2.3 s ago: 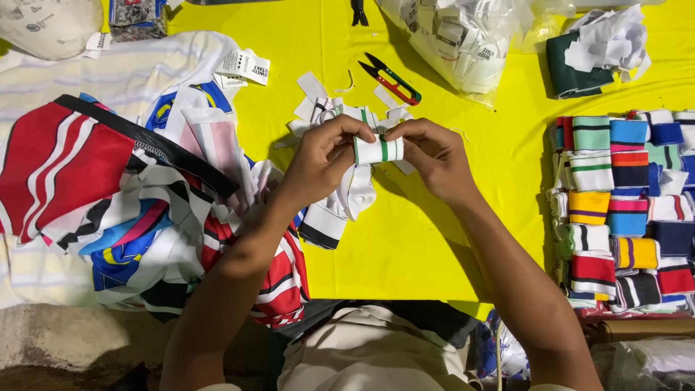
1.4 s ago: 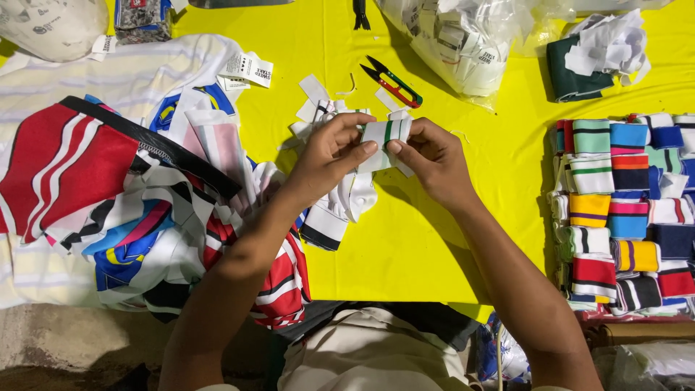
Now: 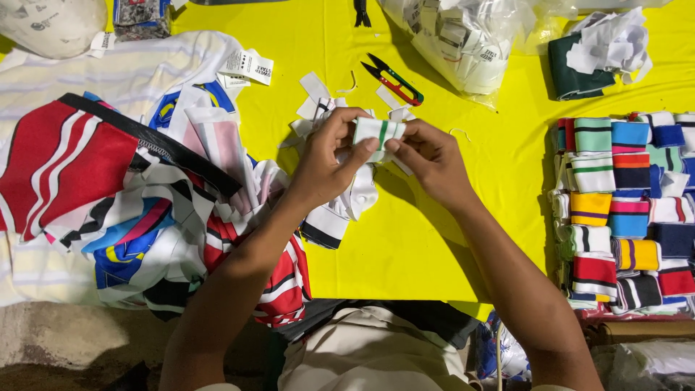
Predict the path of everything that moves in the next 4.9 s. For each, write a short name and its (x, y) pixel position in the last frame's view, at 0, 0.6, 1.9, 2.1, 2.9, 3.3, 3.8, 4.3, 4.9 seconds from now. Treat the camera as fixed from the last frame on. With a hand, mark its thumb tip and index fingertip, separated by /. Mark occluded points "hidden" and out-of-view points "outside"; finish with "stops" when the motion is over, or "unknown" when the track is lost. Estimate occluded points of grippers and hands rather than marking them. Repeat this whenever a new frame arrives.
white fabric band with green stripe: (379, 137) (379, 145) (415, 115) (393, 133) (384, 140) (379, 134) (380, 149) (382, 144) (379, 142)
left hand: (373, 141)/(370, 119) (358, 138)/(363, 132) (347, 139)/(367, 114) (359, 138)/(379, 126) (368, 142)/(375, 125) (368, 143)/(369, 120) (362, 147)/(371, 134) (372, 148)/(368, 114) (374, 148)/(381, 141)
right hand: (390, 145)/(385, 136) (396, 147)/(387, 139) (426, 126)/(426, 110) (404, 140)/(403, 129) (416, 144)/(402, 115) (395, 145)/(385, 135) (400, 147)/(393, 136) (395, 146)/(386, 136) (394, 147)/(384, 108)

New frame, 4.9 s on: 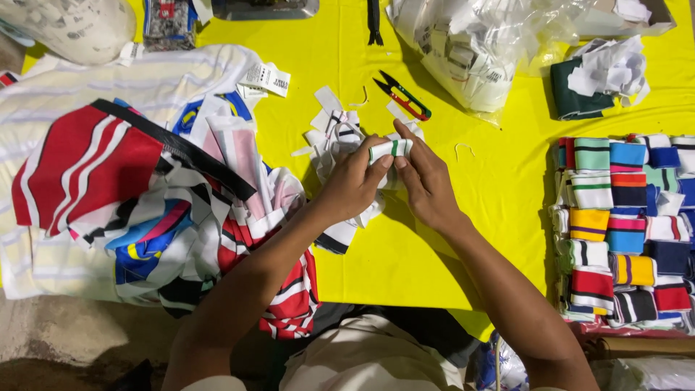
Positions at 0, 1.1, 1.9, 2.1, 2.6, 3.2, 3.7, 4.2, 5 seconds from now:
white fabric band with green stripe: (390, 151) (392, 149) (388, 154) (390, 146) (385, 156) (391, 152) (389, 151) (466, 169) outside
left hand: (386, 156)/(391, 150) (387, 158)/(389, 142) (382, 153)/(384, 138) (384, 151)/(383, 127) (379, 156)/(381, 137) (390, 157)/(387, 137) (387, 154)/(385, 144) (455, 174)/(456, 168) outside
right hand: (404, 156)/(396, 119) (398, 159)/(397, 147) (413, 158)/(403, 134) (396, 159)/(392, 146) (404, 160)/(387, 153) (398, 160)/(397, 133) (397, 157)/(394, 135) (474, 181)/(488, 153) outside

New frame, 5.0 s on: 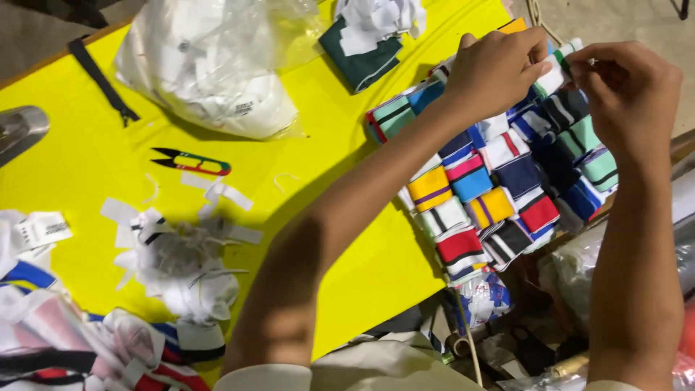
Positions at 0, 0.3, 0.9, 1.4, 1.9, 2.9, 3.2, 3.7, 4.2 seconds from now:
small bunch of white fabric scraps: (212, 228) (212, 228) hidden hidden (204, 228) (173, 253) (205, 200) (223, 219) (214, 218)
left hand: (548, 62)/(533, 64) (551, 69)/(550, 67) (503, 110)/(507, 97) (210, 237)/(207, 225) (149, 270)/(155, 257) (115, 279)/(123, 273) (122, 279)/(132, 274) (201, 251)/(200, 239) (197, 248)/(194, 238)
right hand: (574, 59)/(572, 60) (576, 80)/(569, 71) (525, 94)/(515, 85) (243, 239)/(229, 216) (216, 245)/(200, 240) (178, 270)/(174, 266) (207, 204)/(202, 198) (212, 220)/(197, 214) (220, 231)/(209, 229)

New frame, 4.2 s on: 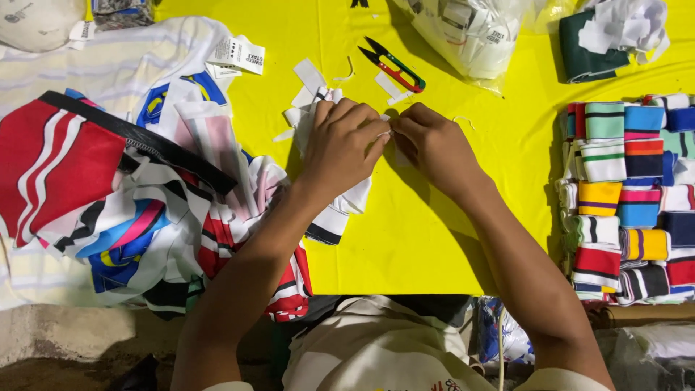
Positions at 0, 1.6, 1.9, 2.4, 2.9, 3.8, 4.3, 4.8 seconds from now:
wide white fabric strip: (352, 197) (352, 197) (352, 197) (352, 197) (352, 197) (352, 197) (352, 197) (341, 149)
small bunch of white fabric scraps: (391, 125) hidden (619, 17) hidden hidden hidden hidden hidden
bunch of long thin white fabric strips: hidden hidden hidden (327, 104) (308, 88) (409, 46) (436, 39) (360, 56)
left hand: (386, 137)/(389, 128) (384, 148)/(384, 143) (379, 135)/(382, 134) (322, 103)/(315, 81) (287, 62)/(297, 55) (360, 137)/(362, 128) (359, 116)/(354, 124) (367, 38)/(384, 23)
right hand: (399, 136)/(393, 129) (673, 3)/(673, 8) (608, 24)/(617, 20) (587, 20)/(559, 3) (307, 125)/(320, 111) unknown

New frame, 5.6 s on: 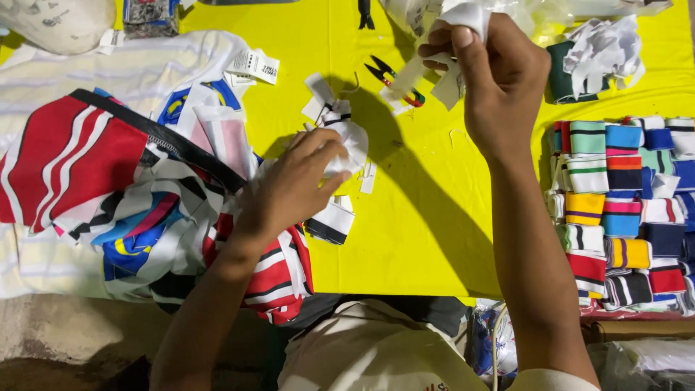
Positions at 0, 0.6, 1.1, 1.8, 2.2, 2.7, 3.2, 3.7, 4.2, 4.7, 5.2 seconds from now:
wide white fabric strip: (345, 149) (357, 186) (330, 145) (326, 140) (335, 113) (329, 69) (444, 199) (407, 227) stops
bunch of long thin white fabric strips: (445, 49) (386, 96) (375, 102) (384, 112) (384, 116) (385, 108) (402, 100) (407, 95) (404, 99) (377, 95) (365, 103)
short white fabric scrap: (319, 88) (319, 88) (319, 88) (319, 88) (319, 88) (319, 88) (319, 88) (319, 88) (303, 101) (306, 139) (298, 147)
left hand: (344, 176)/(341, 153) (356, 185)/(358, 171) (326, 148)/(327, 103) (322, 123)/(317, 114) (326, 122)/(301, 108) (315, 68)/(317, 6) (416, 244)/(443, 189) (304, 126)/(321, 103) (307, 103)/(306, 100) (304, 140)/(299, 123) (296, 142)/(296, 134)
right hand: (459, 34)/(442, 26) (403, 104)/(396, 107) (394, 108)/(386, 93) (397, 118)/(394, 105) (400, 119)/(396, 106) (401, 117)/(396, 107) (415, 101)/(409, 88) (422, 92)/(414, 84) (417, 95)/(409, 90) (381, 90)/(371, 71) (367, 99)/(358, 79)

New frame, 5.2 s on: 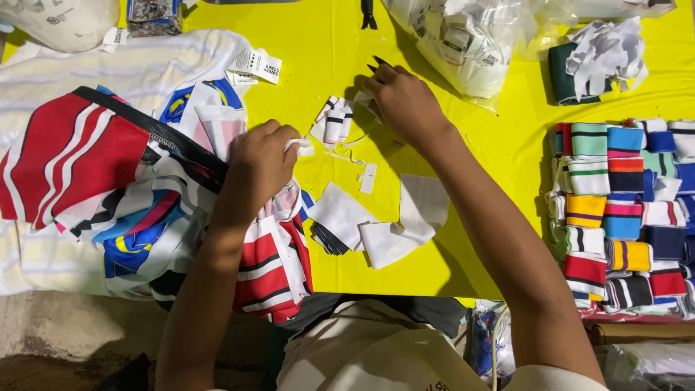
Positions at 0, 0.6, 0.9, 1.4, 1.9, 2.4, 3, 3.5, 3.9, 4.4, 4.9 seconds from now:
wide white fabric strip: (406, 225) (406, 225) (406, 225) (406, 225) (406, 225) (406, 225) (406, 225) (405, 231) (382, 210) (385, 167) (386, 183)
bunch of long thin white fabric strips: (367, 103) (371, 166) (377, 157) (589, 46) (638, 48) (619, 45) stops
short white fabric scrap: (300, 147) (340, 157) (358, 149) hidden hidden hidden hidden hidden hidden hidden hidden
left hand: (297, 142)/(297, 134) (335, 156)/(347, 145) (350, 147)/(364, 135) (565, 58)/(567, 35) (613, 51)/(613, 47) (569, 71)/(592, 50) (429, 114)/(434, 115) (341, 131)/(351, 123) (405, 183)/(392, 183) (390, 134)/(394, 116) (368, 140)/(394, 131)
right hand: (369, 100)/(360, 80) (374, 177)/(367, 156) (390, 168)/(380, 152) (582, 60)/(579, 40) (628, 54)/(634, 33) (610, 59)/(622, 39) (538, 75)/(526, 63) (417, 191)/(409, 167) (417, 154)/(411, 137) (404, 134)/(396, 128) (414, 145)/(407, 145)

